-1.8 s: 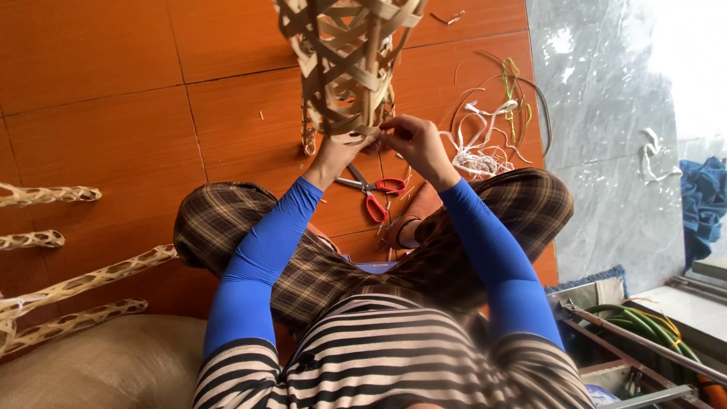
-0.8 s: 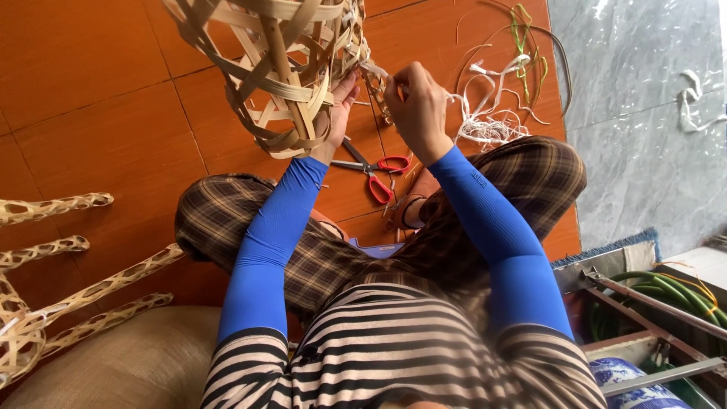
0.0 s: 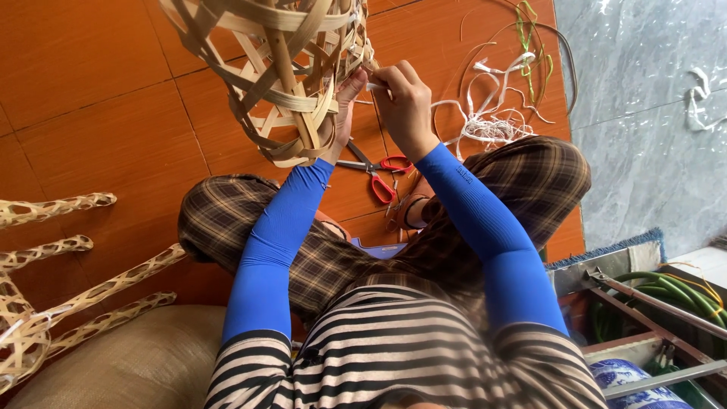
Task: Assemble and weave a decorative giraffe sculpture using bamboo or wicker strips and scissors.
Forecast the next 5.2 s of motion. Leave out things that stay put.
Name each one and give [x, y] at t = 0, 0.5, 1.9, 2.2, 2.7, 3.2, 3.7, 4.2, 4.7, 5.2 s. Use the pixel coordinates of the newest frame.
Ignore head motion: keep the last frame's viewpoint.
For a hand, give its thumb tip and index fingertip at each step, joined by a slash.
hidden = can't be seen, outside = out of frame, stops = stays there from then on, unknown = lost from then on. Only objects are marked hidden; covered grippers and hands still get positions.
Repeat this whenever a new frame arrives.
woven bamboo giraffe frame: [284, 62] [281, 64] [269, 75] [264, 77] [255, 81] [322, 68] [425, 28] [435, 17] [388, 51] [310, 58]
long white plastic ribbon: [377, 85] [383, 85] [425, 91] [434, 94] [440, 86] [443, 84] [436, 133] [436, 133] [436, 133] [434, 92]
left hand: [362, 77]/[354, 60] [374, 90]/[374, 82] [357, 79]/[353, 65] [352, 80]/[347, 66] [355, 80]/[351, 66] [341, 85]/[354, 58] [376, 58]/[380, 55] [381, 64]/[387, 55] [365, 77]/[379, 67] [366, 75]/[382, 57]
right hand: [373, 79]/[376, 74] [381, 90]/[383, 85] [372, 70]/[386, 81] [376, 74]/[377, 71] [379, 64]/[384, 64] [389, 54]/[395, 56] [400, 77]/[403, 52] [401, 74]/[407, 51] [390, 104]/[414, 60] [374, 61]/[375, 55]

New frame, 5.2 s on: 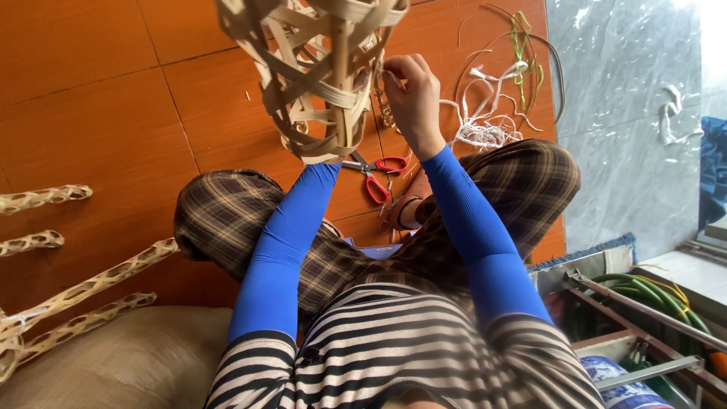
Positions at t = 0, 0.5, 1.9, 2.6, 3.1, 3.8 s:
woven bamboo giraffe frame: [318, 62] [321, 62] [340, 80] [343, 84] [336, 82] [358, 71]
long white plastic ribbon: [451, 107] [452, 104] [462, 114] [467, 118] [474, 119] [474, 119]
left hand: [373, 84]/[389, 67] [320, 101]/[333, 76] [383, 104]/[375, 75] [343, 95]/[363, 71] [381, 109]/[372, 85] [350, 78]/[359, 62]
right hand: [385, 71]/[387, 65] [387, 68]/[389, 64] [403, 64]/[406, 47] [408, 75]/[404, 52] [410, 81]/[413, 72] [385, 183]/[376, 160]

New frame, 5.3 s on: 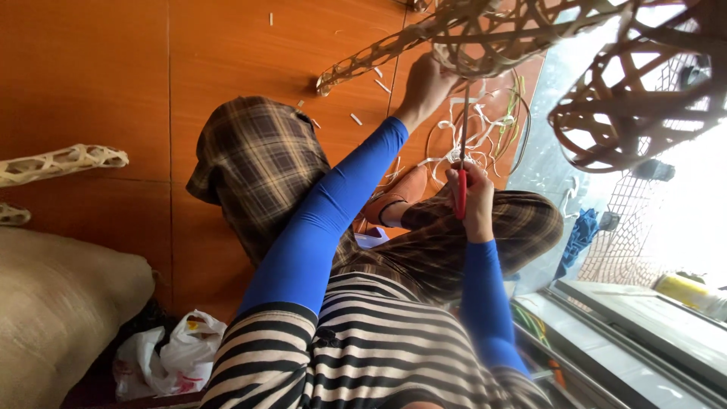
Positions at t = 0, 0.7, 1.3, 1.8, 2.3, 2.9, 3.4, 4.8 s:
woven bamboo giraffe frame: [545, 45] [542, 56] [530, 97] [483, 85] [466, 80] [412, 7] outside [440, 7]
red-handled scissors: [462, 165] [474, 155] [479, 148] [454, 174] [395, 192] [339, 154] stops
long white plastic ribbon: [471, 131] [471, 131] [471, 131] [471, 131] [471, 131] [454, 98] [476, 85] [468, 88]
left hand: [463, 68]/[462, 67] [461, 74]/[463, 71] [450, 84]/[457, 75] [448, 80]/[446, 80] [430, 81]/[430, 94] [421, 97]/[419, 95] [484, 84]/[496, 61] [479, 65]/[479, 61]
right hand: [449, 170]/[450, 167] [462, 163]/[473, 147] [483, 148]/[479, 139] [450, 163]/[462, 150] [401, 194]/[406, 186] [451, 102]/[441, 98] [462, 73]/[459, 71] [459, 61]/[458, 63]

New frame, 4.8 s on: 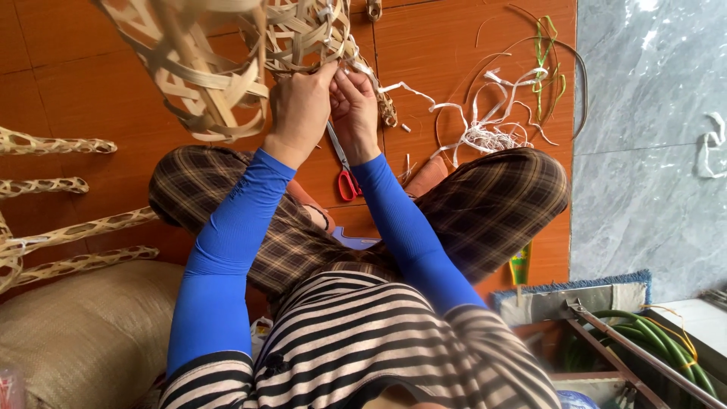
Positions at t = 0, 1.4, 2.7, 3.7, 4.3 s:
woven bamboo giraffe frame: [256, 51] [265, 53] [253, 65] [206, 46] [227, 45]
long white plastic ribbon: [386, 89] [372, 105] [303, 97] [271, 130] [272, 120]
left hand: [333, 74]/[337, 70] [333, 82]/[326, 86] [290, 101]/[292, 100] [291, 130]/[290, 117] [288, 117]/[282, 111]
right hand: [343, 73]/[345, 74] [337, 80]/[330, 75] [332, 114]/[344, 113] [274, 146]/[279, 147] [289, 128]/[288, 121]

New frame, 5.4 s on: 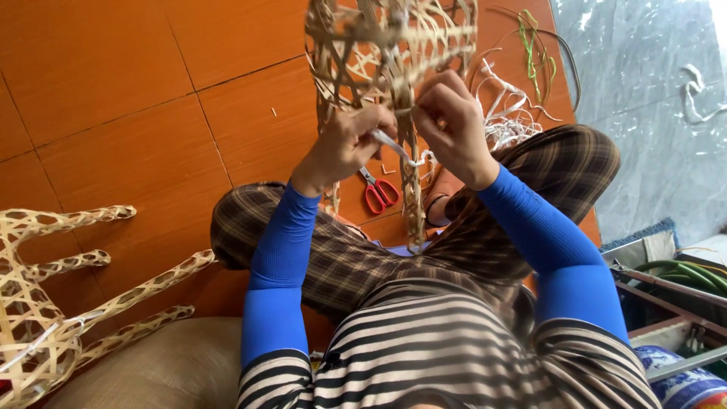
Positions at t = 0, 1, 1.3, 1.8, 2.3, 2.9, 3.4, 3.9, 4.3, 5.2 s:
woven bamboo giraffe frame: [386, 62] [375, 52] [375, 52] [375, 52] [375, 52] [375, 52] [375, 52] [372, 49] [371, 49] [348, 79]
long white plastic ribbon: [400, 150] [400, 110] [403, 95] [403, 111] [417, 80] [396, 94] [425, 139] [400, 87] [481, 83] [468, 118]
left hand: [383, 134]/[387, 132] [387, 123]/[381, 116] [393, 118]/[395, 109] [391, 114]/[394, 101] [387, 110]/[388, 101] [385, 107]/[375, 74] [385, 116]/[376, 103] [391, 113]/[384, 108] [354, 120]/[341, 101] [309, 87]/[298, 68]
right hand: [411, 115]/[418, 116] [402, 143]/[408, 140] [401, 130]/[406, 126] [410, 114]/[408, 126] [404, 104]/[401, 82] [390, 110]/[387, 102] [393, 110]/[384, 108] [401, 67]/[406, 58] [393, 63]/[402, 60] [388, 92]/[385, 86]

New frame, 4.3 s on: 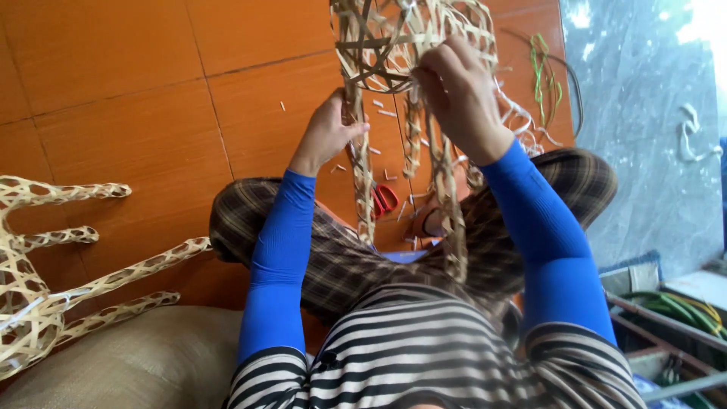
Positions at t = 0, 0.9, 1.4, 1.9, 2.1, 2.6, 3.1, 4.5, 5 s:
woven bamboo giraffe frame: [403, 55] [369, 81] [368, 83] [364, 71] [364, 71] [355, 54] [364, 60] stops
red-handled scissors: [383, 199] [383, 199] [383, 199] [367, 177] [375, 188] [408, 185] [387, 136] [376, 193] [376, 193]
long white plastic ribbon: [500, 100] [481, 133] [481, 133] [481, 133] [481, 133] [443, 143] [442, 83] [432, 171] [381, 160]
left hand: [367, 123]/[355, 102] [324, 85]/[315, 65] [329, 89]/[313, 63] [350, 134]/[338, 132] [396, 148]/[392, 132] [423, 65]/[412, 64] [425, 100]/[420, 81] [360, 160]/[357, 165] [327, 82]/[318, 71]
right hand: [417, 71]/[427, 69] [401, 98]/[398, 92] [396, 113]/[398, 97] [377, 201]/[382, 182] [377, 192]/[384, 175] [397, 179]/[402, 169] [374, 125]/[385, 110] [376, 158]/[381, 146] [390, 155]/[390, 154]

